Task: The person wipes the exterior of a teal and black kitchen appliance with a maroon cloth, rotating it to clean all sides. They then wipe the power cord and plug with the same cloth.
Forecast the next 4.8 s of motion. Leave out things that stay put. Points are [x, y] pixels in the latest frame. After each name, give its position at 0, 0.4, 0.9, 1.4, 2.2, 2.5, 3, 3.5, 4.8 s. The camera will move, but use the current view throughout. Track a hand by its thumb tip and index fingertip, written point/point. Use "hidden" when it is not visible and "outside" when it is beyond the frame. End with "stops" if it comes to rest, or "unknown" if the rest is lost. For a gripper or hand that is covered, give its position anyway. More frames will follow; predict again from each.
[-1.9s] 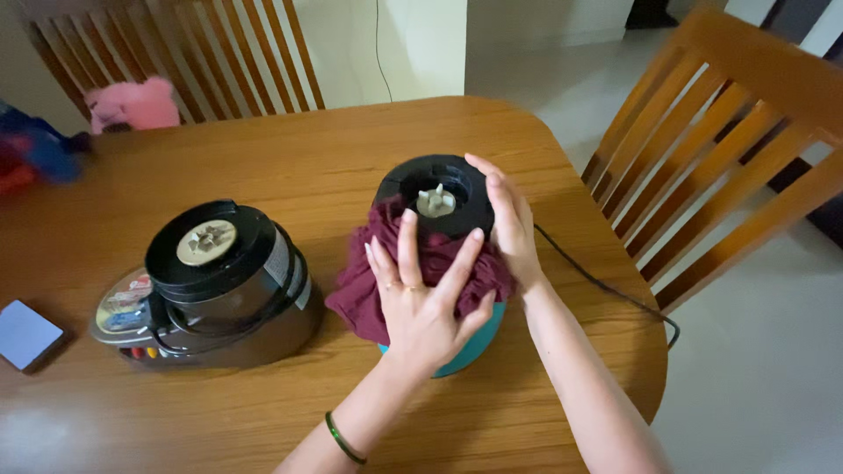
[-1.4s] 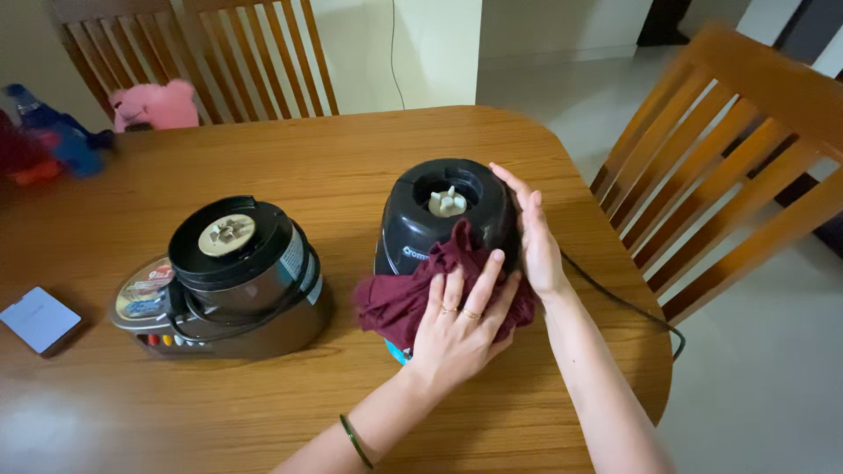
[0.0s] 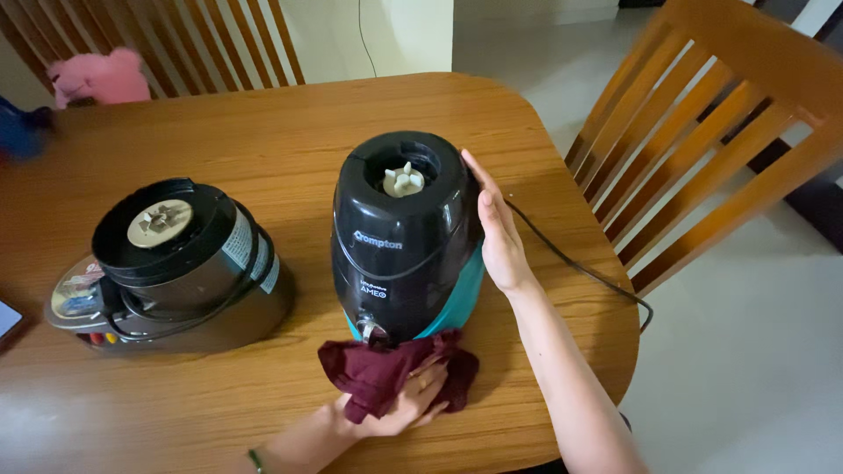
maroon cloth: [393, 370] [316, 372] [309, 198] [331, 199] [329, 309] [445, 301] [429, 272] [419, 263] [489, 291]
left hand: [429, 407]/[435, 370] [310, 353]/[309, 366] [265, 177]/[268, 141] [310, 201]/[332, 184] [310, 274]/[317, 268] [420, 285]/[443, 261] [378, 158]/[326, 100] [384, 177]/[374, 142] [376, 169]/[363, 134]
right hand: [488, 193]/[466, 154] [483, 197]/[470, 157] [532, 194]/[507, 164] [491, 205]/[477, 169] [518, 261]/[530, 207] [376, 407]/[437, 316] [372, 341]/[380, 277] [386, 280]/[386, 240] [501, 208]/[478, 196]

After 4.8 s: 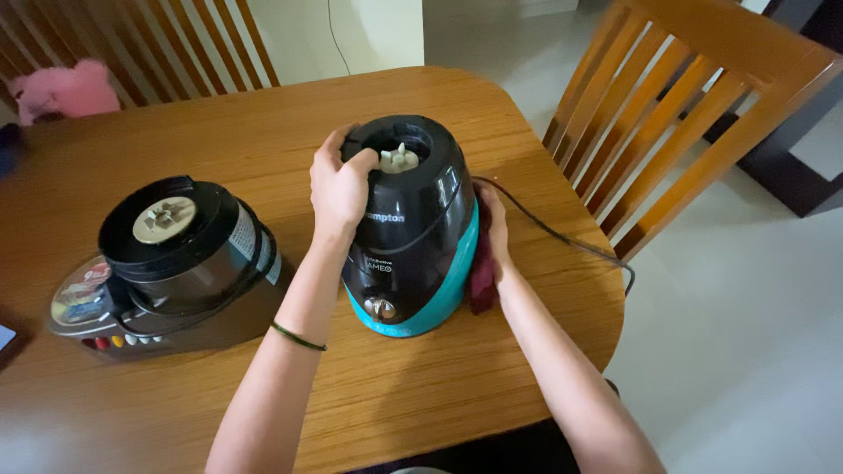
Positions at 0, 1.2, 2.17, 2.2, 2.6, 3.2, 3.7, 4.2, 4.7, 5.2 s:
maroon cloth: [482, 270] [488, 247] [473, 262] [478, 262] [484, 277] [436, 263] [437, 322] [396, 323] [401, 326] [469, 296]
left hand: [371, 156]/[355, 126] [374, 161]/[360, 130] [370, 163]/[356, 134] [372, 164]/[356, 135] [373, 161]/[353, 130] [382, 173]/[385, 162] [381, 172]/[392, 164] [382, 175]/[398, 163] stops
right hand: [488, 191]/[465, 182] [468, 157]/[453, 156] [478, 177]/[473, 168] [476, 171]/[462, 164] [488, 205]/[460, 197] [403, 295]/[409, 259] [429, 356]/[397, 382] [350, 347]/[335, 327] [385, 356]/[361, 348] [466, 314]/[451, 335]

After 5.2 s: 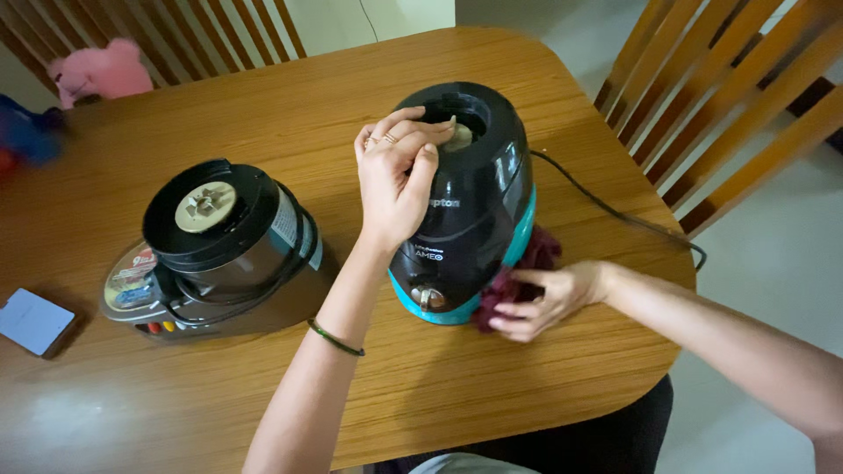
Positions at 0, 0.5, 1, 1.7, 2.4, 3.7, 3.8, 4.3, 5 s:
maroon cloth: [516, 279] [599, 223] [523, 224] [520, 236] [493, 195] [501, 247] [495, 233] [488, 137] [518, 215]
teal and black mixer base: [464, 204] [464, 204] [461, 207] [445, 199] [449, 186] [430, 197] [429, 188] [438, 195] [436, 189]
left hand: [431, 148]/[450, 135] [426, 161]/[361, 129] [451, 161]/[405, 124] [403, 156]/[392, 104] [423, 123]/[387, 92] [376, 117]/[363, 94] [392, 125]/[357, 104] [395, 134]/[378, 110] [399, 131]/[374, 106]
right hand: [513, 298]/[498, 320] [638, 209]/[660, 180] [541, 166]/[528, 149] [538, 178]/[514, 172] [500, 164]/[519, 112] [532, 197]/[544, 188] [520, 191]/[528, 172] [485, 82]/[474, 67] [482, 128]/[463, 161]

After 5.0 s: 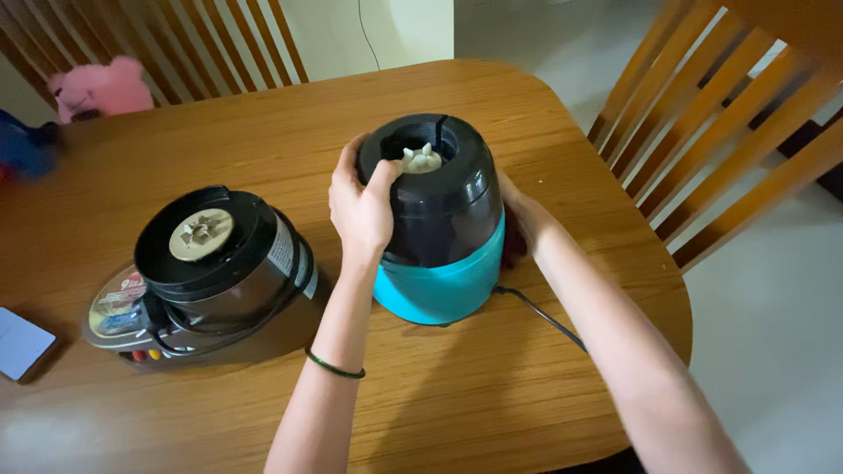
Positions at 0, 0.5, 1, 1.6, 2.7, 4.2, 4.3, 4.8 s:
maroon cloth: [511, 244] [515, 247] [591, 324] [520, 282] [505, 269] [515, 283] [517, 287] [514, 278]
teal and black mixer base: [432, 221] [432, 221] [426, 217] [396, 180] [390, 174] stops
black power cord with plug: [543, 315] [543, 315] [547, 311] [551, 308] [549, 319] [547, 327] stops
left hand: [393, 163]/[369, 137] [387, 161]/[363, 136] [491, 240]/[500, 195] [445, 197]/[454, 163] [433, 248]/[447, 213] stops
right hand: [476, 158]/[457, 190] [514, 195]/[511, 196] [508, 301]/[520, 275] [465, 248]/[466, 242] [467, 236]/[465, 242] [471, 236]/[470, 227] [468, 239]/[468, 226] [463, 243]/[465, 236]

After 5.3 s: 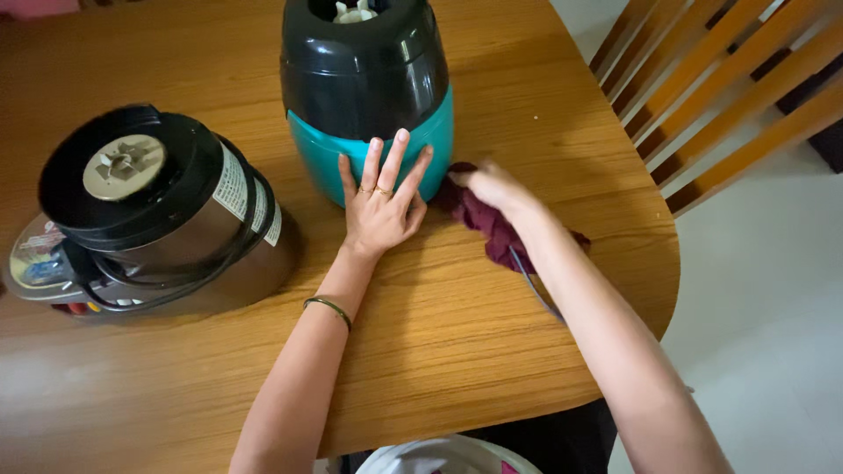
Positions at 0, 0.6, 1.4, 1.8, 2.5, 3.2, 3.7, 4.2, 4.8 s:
maroon cloth: [495, 226] [501, 239] [538, 197] [563, 161] [442, 107] outside [379, 91] [410, 25] outside
black power cord with plug: [535, 288] [543, 311] [462, 169] [456, 152] [593, 137] outside [292, 257] [223, 39] outside
left hand: [410, 189]/[427, 152] [428, 189]/[441, 161] [458, 184]/[460, 98] [432, 184]/[443, 128] [345, 107]/[363, 105] [228, 64]/[243, 116] [247, 78]/[181, 46] [187, 68]/[153, 112] [69, 76]/[46, 164]
right hand: [451, 175]/[444, 178] [450, 202]/[464, 197] [473, 176]/[479, 169] [499, 159]/[510, 159] [365, 92]/[373, 84] outside [259, 72]/[281, 47] [317, 24]/[302, 9] outside

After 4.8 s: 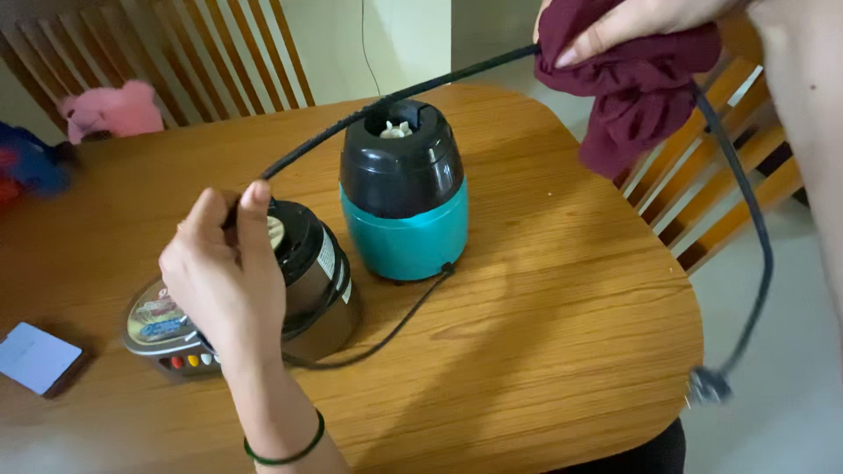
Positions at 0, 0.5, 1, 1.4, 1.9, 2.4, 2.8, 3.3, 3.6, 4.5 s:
maroon cloth: [635, 76] [465, 188] [451, 164] [467, 158] [532, 137] [633, 116] [583, 134] [485, 163] [544, 126] [593, 142]
black power cord with plug: [395, 97] [422, 380] [341, 185] [339, 186] [341, 180] [348, 158] [405, 177] [175, 398] [320, 173] [396, 173]
left hand: [254, 187]/[229, 246] [381, 193]/[364, 208] [308, 188]/[312, 231] [286, 189]/[302, 236] [224, 230]/[250, 236] [141, 275]/[162, 289] [397, 251]/[342, 194] [358, 184]/[345, 208] [286, 189]/[280, 215] [368, 190]/[356, 202]
right hand: [579, 77]/[563, 55] [420, 199]/[410, 179] [399, 182]/[384, 175] [412, 174]/[395, 162] [471, 152]/[457, 138] [475, 160]/[459, 148] [474, 170]/[465, 156] [434, 178]/[421, 172] [488, 138]/[469, 126] [704, 111]/[630, 102]

